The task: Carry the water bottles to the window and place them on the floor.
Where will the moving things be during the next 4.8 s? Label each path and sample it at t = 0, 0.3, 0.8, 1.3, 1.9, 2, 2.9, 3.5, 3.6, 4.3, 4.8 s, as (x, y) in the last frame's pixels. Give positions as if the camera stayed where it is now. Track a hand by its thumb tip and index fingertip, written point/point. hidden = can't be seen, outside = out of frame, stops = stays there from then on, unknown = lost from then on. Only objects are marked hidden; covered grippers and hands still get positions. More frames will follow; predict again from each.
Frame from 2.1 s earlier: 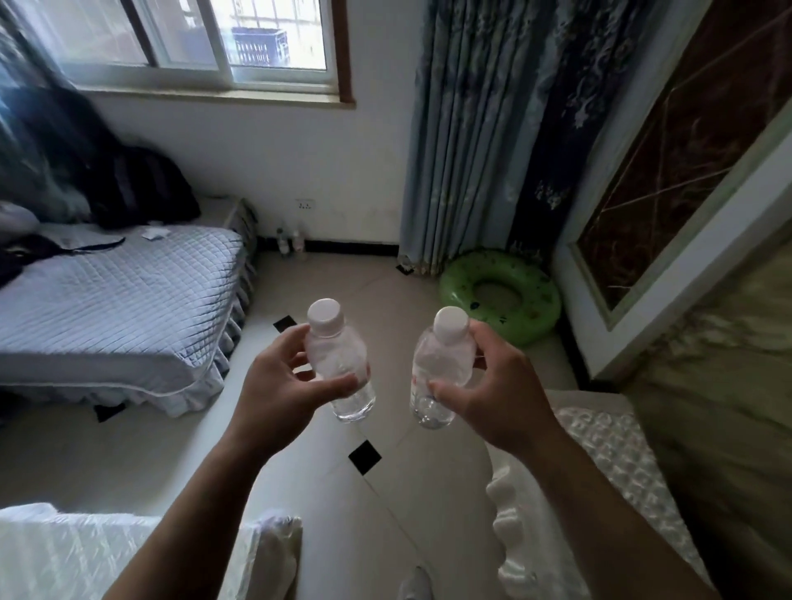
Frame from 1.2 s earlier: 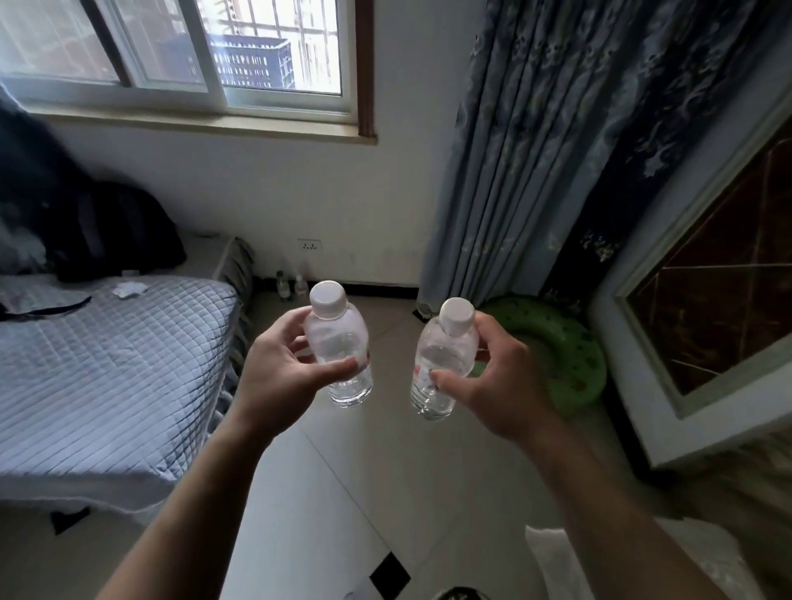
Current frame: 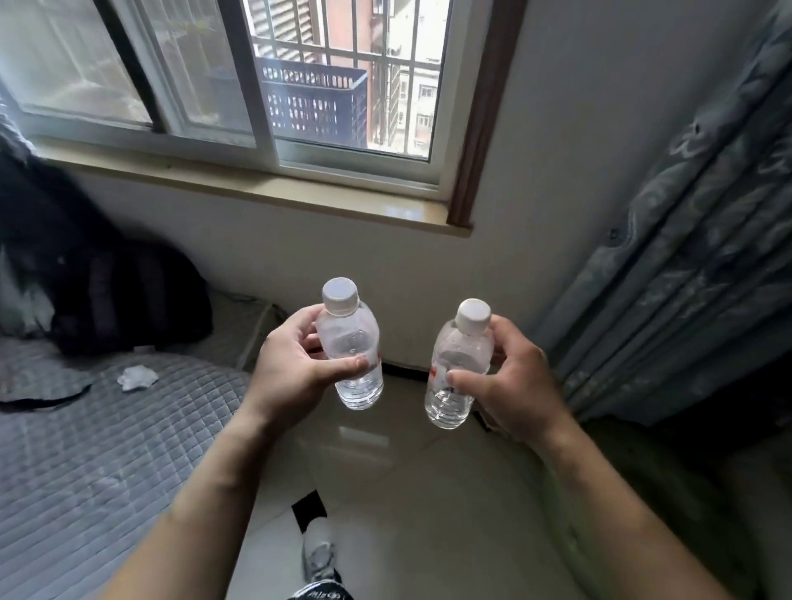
clear water bottle with white cap: (350, 345) (293, 228) (285, 165) (341, 165) (357, 248) (359, 270) (360, 345) (363, 358) stops
clear water bottle with white cap: (459, 364) (397, 289) (366, 240) (382, 230) (388, 291) (389, 306) (383, 361) (384, 372) stops
left hand: (370, 365)/(350, 314) (335, 285)/(328, 249) (323, 237)/(320, 211) (350, 232)/(345, 211) (364, 293)/(360, 279) (366, 311)/(363, 295) (366, 371)/(366, 357) (366, 382)/(368, 366) stops
right hand: (449, 377)/(464, 322) (388, 297)/(404, 259) (357, 246)/(373, 218) (375, 237)/(383, 215) (380, 297)/(386, 280) (383, 313)/(387, 295) (380, 369)/(382, 354) (381, 380)/(383, 364) stops

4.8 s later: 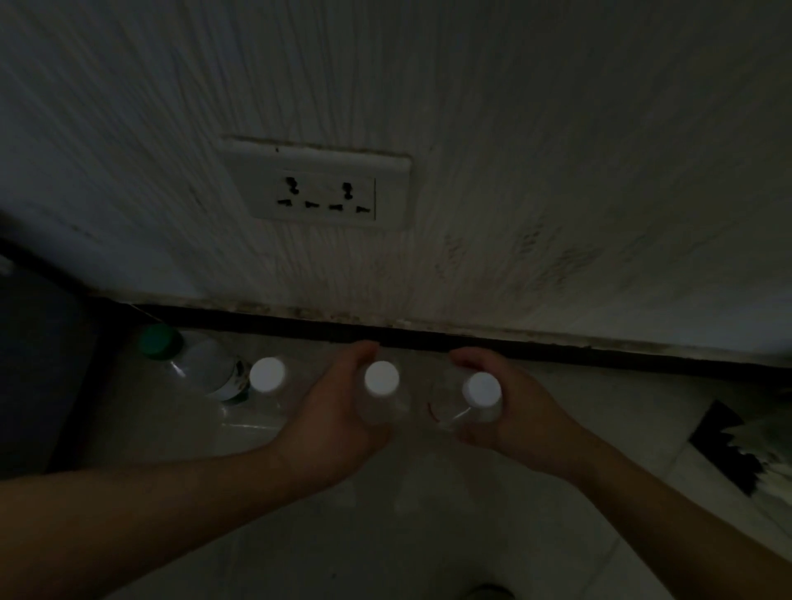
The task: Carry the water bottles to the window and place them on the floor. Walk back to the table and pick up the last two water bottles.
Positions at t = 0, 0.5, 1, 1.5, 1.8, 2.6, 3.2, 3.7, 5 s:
clear water bottle with white cap: (382, 391) (385, 344) (385, 344) (385, 344) (385, 344) (385, 344) (385, 344) hidden hidden
left hand: (392, 427)/(379, 345) (417, 408)/(406, 305) unknown
right hand: (450, 433)/(451, 354) (469, 457)/(464, 339) unknown

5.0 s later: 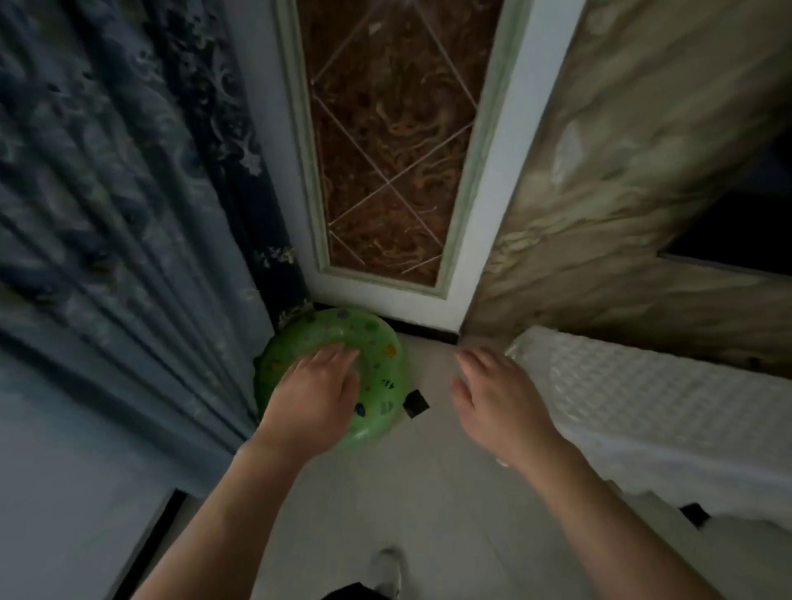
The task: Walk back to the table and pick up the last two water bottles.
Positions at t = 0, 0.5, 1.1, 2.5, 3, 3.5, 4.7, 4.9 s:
left hand: (350, 373)/(352, 354) (459, 345)/(454, 325) (718, 402)/(660, 370) outside outside outside outside outside
right hand: (457, 375)/(460, 363) (562, 370)/(553, 362) outside/(785, 414) outside outside outside outside outside

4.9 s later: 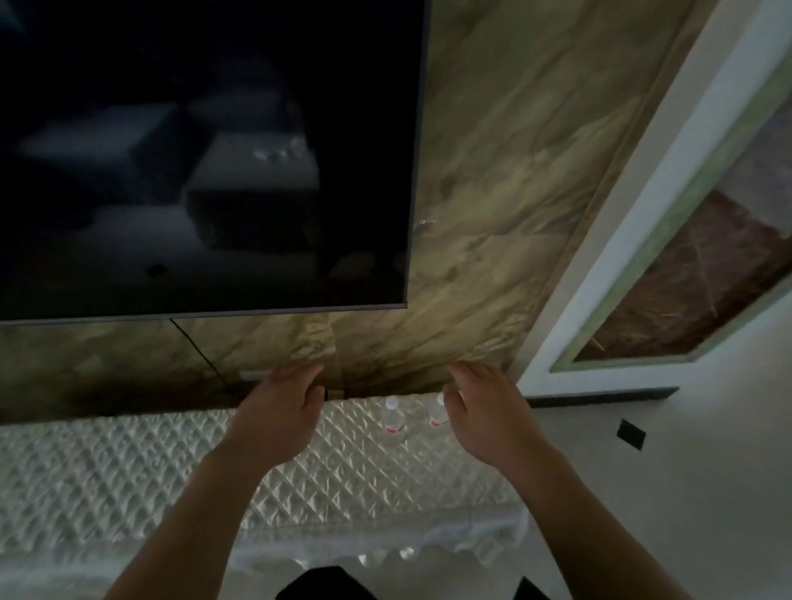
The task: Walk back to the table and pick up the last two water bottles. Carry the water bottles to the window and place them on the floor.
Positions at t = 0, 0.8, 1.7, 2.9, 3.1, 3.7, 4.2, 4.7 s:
clear water bottle with red label: (394, 416) (394, 416) (394, 416) (391, 413) (391, 413) (394, 392) (405, 352) (430, 319)
clear water bottle with red label: (439, 411) (439, 411) (439, 411) (439, 408) (439, 407) (443, 380) (461, 335) (494, 292)
left hand: (321, 381)/(323, 358) (379, 333)/(374, 319) (406, 378)/(389, 363) (407, 409)/(382, 407) (406, 409)/(383, 407) (409, 392)/(386, 382) (422, 357)/(400, 338) (447, 324)/(424, 301)
right hand: (450, 383)/(447, 364) (479, 330)/(474, 323) (479, 365)/(473, 361) (441, 424)/(434, 395) (440, 421)/(435, 396) (442, 397)/(439, 371) (458, 349)/(457, 322) (491, 307)/(491, 275)

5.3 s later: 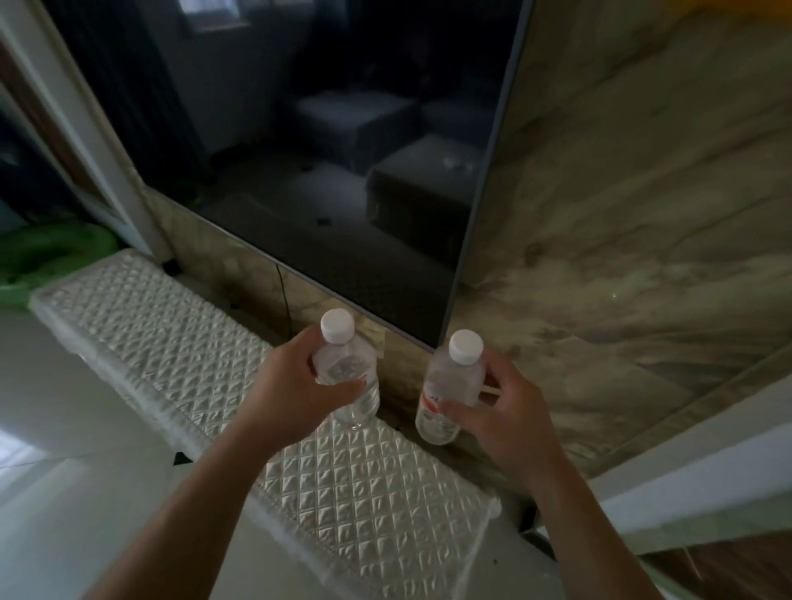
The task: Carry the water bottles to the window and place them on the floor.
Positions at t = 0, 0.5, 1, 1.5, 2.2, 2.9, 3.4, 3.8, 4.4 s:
clear water bottle with red label: (348, 369) (152, 388) outside outside outside outside outside outside outside
clear water bottle with red label: (450, 387) (270, 390) outside outside outside outside outside outside outside
left hand: (366, 385)/(347, 342) (182, 401)/(159, 348) outside outside outside outside outside outside outside
right hand: (435, 401)/(460, 354) (248, 408)/(279, 350) outside outside outside outside outside outside outside

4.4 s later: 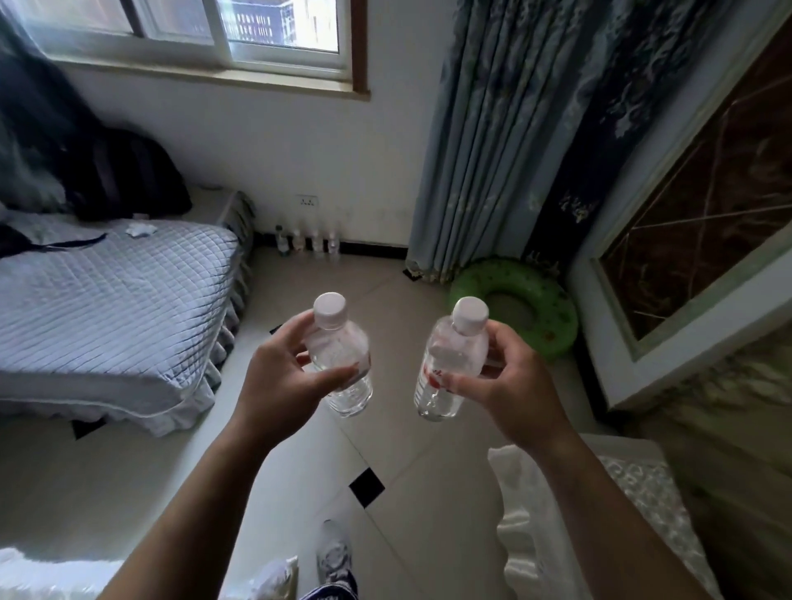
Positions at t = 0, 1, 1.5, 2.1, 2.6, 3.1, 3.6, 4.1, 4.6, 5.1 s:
clear water bottle with red label: (339, 355) (311, 152) (311, 107) (295, 67) (315, 64) (336, 87) (345, 151) (354, 211) (355, 241) (355, 247)
clear water bottle with red label: (452, 359) (371, 157) (361, 106) (336, 75) (354, 76) (364, 98) (362, 156) (371, 216) (372, 243) (373, 249)
left hand: (360, 371)/(338, 313) (320, 157)/(309, 135) (320, 109)/(310, 94) (302, 68)/(299, 58) (321, 66)/(319, 55) (340, 93)/(338, 77) (348, 155)/(347, 146) (358, 214)/(356, 206) (357, 245)/(356, 235) (358, 251)/(355, 241)
right hand: (438, 380)/(460, 327) (364, 164)/(377, 142) (354, 112)/(365, 95) (328, 79)/(341, 67) (346, 79)/(359, 70) (357, 102)/(367, 93) (356, 160)/(365, 152) (366, 219)/(373, 212) (368, 247)/(372, 237) (370, 254)/(373, 243)

